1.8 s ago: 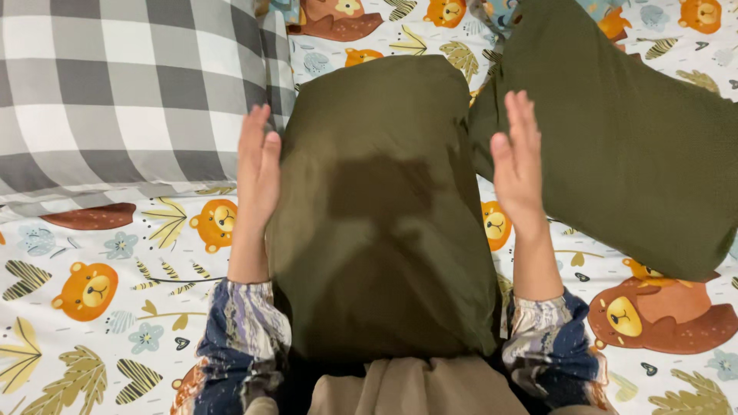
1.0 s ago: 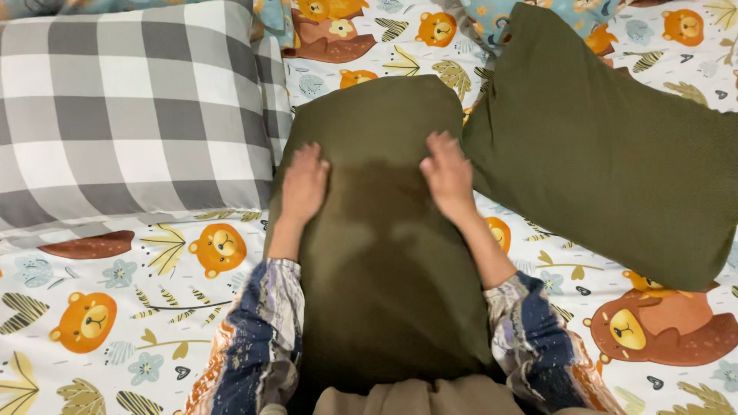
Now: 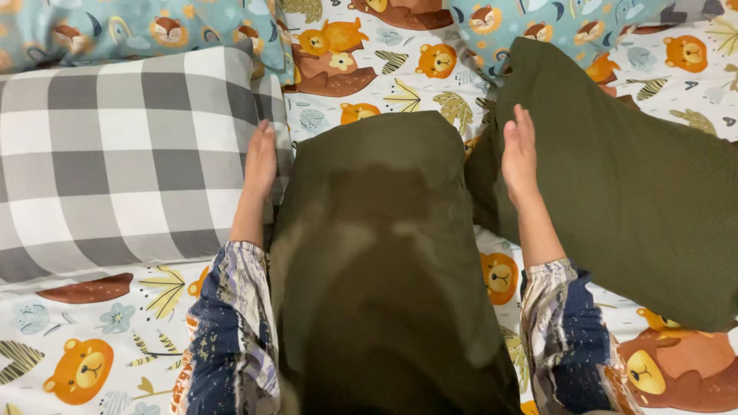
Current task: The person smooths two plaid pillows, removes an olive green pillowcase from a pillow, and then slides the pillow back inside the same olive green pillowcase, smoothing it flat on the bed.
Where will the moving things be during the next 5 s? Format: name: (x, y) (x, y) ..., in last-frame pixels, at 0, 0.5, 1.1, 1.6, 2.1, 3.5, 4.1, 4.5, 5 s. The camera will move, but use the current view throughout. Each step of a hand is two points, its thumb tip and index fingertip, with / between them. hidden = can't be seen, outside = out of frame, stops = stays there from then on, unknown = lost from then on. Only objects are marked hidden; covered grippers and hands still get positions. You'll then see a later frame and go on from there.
olive green pillow: (383, 263) (383, 261) (402, 79) (387, 253) (385, 257) (392, 261) (386, 253) (394, 251) (396, 262)
left hand: (266, 134)/(266, 124) (301, 175)/(297, 188) (163, 92)/(189, 57) (184, 232)/(198, 207) (233, 229)/(230, 206) (299, 157)/(293, 138) (340, 131)/(331, 110) (343, 139)/(334, 119) (342, 171)/(332, 156)
right hand: (507, 129)/(514, 112) (433, 166)/(448, 160) (634, 86)/(594, 43) (610, 202)/(587, 187) (530, 206)/(523, 182) (473, 143)/(480, 118) (405, 134)/(413, 101) (417, 130)/(422, 100) (434, 161)/(433, 150)

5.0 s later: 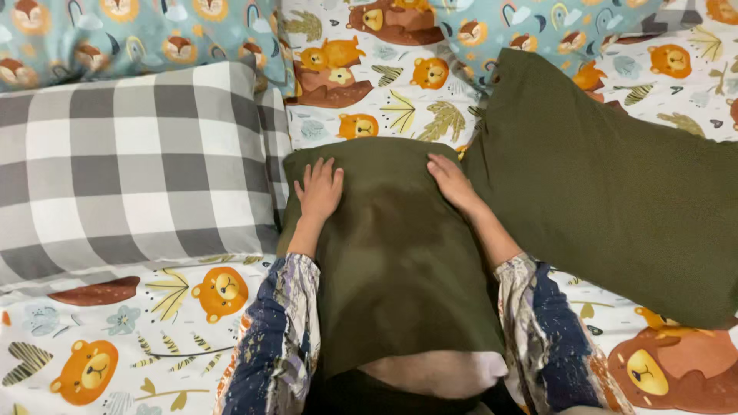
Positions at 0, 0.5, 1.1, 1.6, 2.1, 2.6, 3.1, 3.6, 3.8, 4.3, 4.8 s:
olive green pillow: (394, 265) (389, 266) (392, 259) (391, 150) (364, 212) (369, 203) (363, 219) (365, 214) (366, 213) (367, 229) (369, 231)
left hand: (339, 174)/(329, 160) (358, 174)/(351, 159) (319, 172)/(300, 178) (263, 85)/(272, 83) (258, 241)/(262, 224) (289, 260)/(273, 236) (232, 216)/(210, 190) (297, 175)/(284, 147) (355, 203)/(337, 177) (342, 167)/(322, 141) (327, 141)/(310, 121)
right hand: (431, 163)/(431, 153) (376, 176)/(376, 160) (429, 167)/(445, 150) (487, 39)/outside (478, 247)/(479, 216) (500, 231)/(504, 205) (505, 184)/(527, 141) (416, 163)/(431, 118) (373, 204)/(378, 170) (377, 169)/(386, 133) (380, 132)/(390, 99)

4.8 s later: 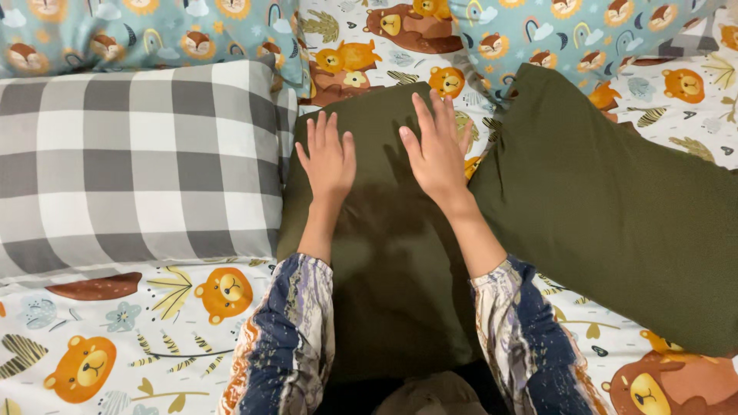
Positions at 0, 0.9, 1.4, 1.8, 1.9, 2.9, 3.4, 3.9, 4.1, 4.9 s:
olive green pillow: (383, 233) (389, 235) (388, 233) (396, 232) (393, 238) (395, 216) (387, 214) (381, 215) (383, 212) (385, 210)
left hand: (349, 140)/(333, 119) (351, 164)/(337, 144) (346, 145)/(333, 128) (318, 156)/(306, 150) (341, 165)/(322, 156) (294, 195)/(288, 174) (271, 225)/(260, 198) (312, 261)/(303, 232) (298, 289)/(281, 260) (360, 262)/(348, 226)
right hand: (404, 137)/(417, 104) (396, 161)/(404, 135) (401, 141)/(410, 116) (516, 126)/(517, 117) (445, 159)/(464, 142) (509, 182)/(514, 159) (493, 218)/(508, 186) (467, 257)/(477, 225) (491, 271)/(508, 237) (394, 266)/(400, 227)

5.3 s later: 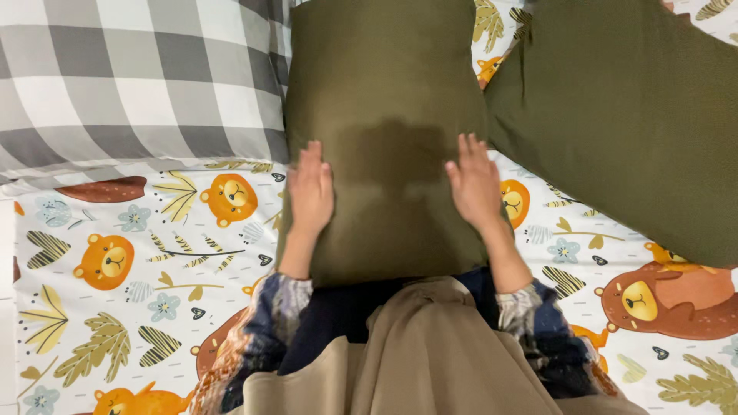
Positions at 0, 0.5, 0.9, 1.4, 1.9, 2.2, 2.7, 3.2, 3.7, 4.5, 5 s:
olive green pillow: (386, 141) (395, 144) (397, 159) (396, 169) (393, 175) (404, 167) (424, 137) (405, 136) (390, 130) (379, 132) (371, 133)
left hand: (315, 162)/(304, 137) (335, 128)/(323, 103) (289, 80)/(278, 60) (312, 91)/(298, 76) (328, 136)/(307, 117) (317, 157)/(320, 148) (336, 105)/(346, 90) (399, 114)/(394, 74) (385, 84)/(378, 50) (375, 145)/(370, 111) (353, 136)/(338, 112)
right hand: (465, 155)/(482, 126) (474, 116)/(490, 82) (529, 65)/(542, 37) (469, 81)/(481, 57) (439, 126)/(452, 103) (482, 128)/(502, 125) (420, 145)/(422, 109) (434, 89)/(451, 49) (454, 75)/(477, 33) (417, 164)/(420, 133) (399, 169)/(404, 139)

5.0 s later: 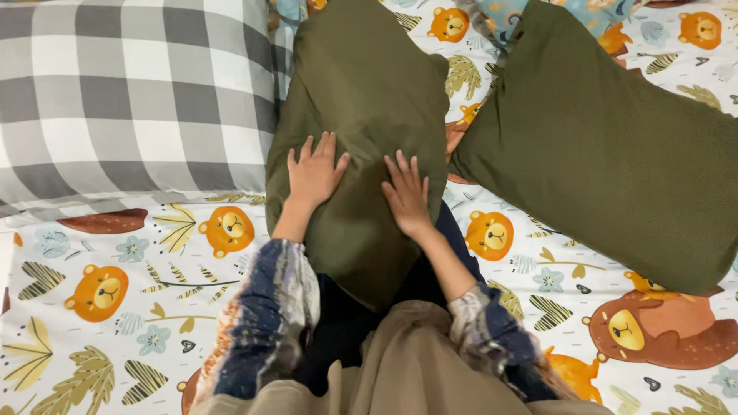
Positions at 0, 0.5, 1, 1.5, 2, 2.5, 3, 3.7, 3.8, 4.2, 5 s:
olive green pillow: (360, 150) (377, 148) (390, 186) (407, 193) (410, 196) (414, 194) (412, 204) (405, 190) (410, 197) (410, 192) (406, 200)
left hand: (342, 153)/(328, 130) (319, 152)/(314, 151) (294, 216)/(303, 207) (398, 153)/(394, 114) (383, 78)/(376, 47) (398, 74)/(390, 48) (376, 120)/(367, 96) (300, 139)/(291, 113) (337, 166)/(324, 138) (309, 148)/(302, 120) (366, 159)/(355, 127)
right hand: (387, 185)/(391, 157) (400, 150)/(398, 132) (375, 179)/(379, 141) (452, 149)/(475, 115) (525, 70)/(553, 37) (503, 65)/(526, 32) (466, 123)/(478, 93) (543, 158)/(542, 126) (472, 187)/(477, 152) (518, 170)/(520, 138) (432, 168)/(443, 134)

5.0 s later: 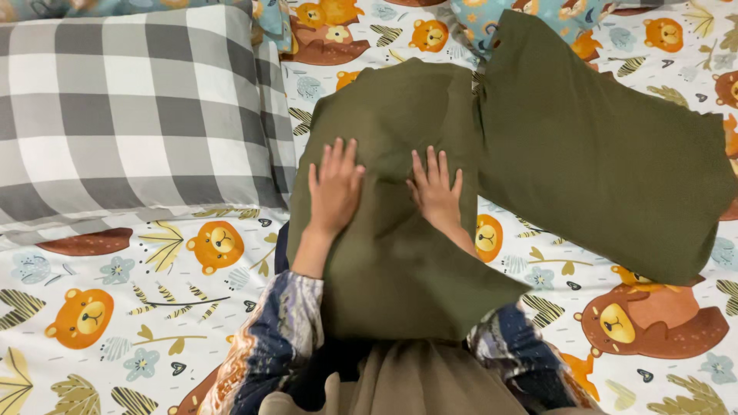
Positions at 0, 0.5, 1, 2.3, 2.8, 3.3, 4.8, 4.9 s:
olive green pillow: (394, 207) (407, 212) (403, 217) (400, 216) (407, 208) (384, 161) (406, 171) (405, 174)
left hand: (355, 168)/(344, 137) (329, 121)/(317, 94) (327, 112)/(316, 89) (303, 158)/(296, 146) (333, 134)/(345, 134) (350, 135)/(332, 105) (358, 196)/(337, 185) (373, 192)/(346, 181)
right hand: (419, 176)/(429, 143) (481, 120)/(496, 91) (494, 92)/(508, 67) (498, 153)/(509, 131) (437, 193)/(439, 174) (447, 199)/(445, 181) (512, 183)/(490, 168) (501, 198)/(496, 174)

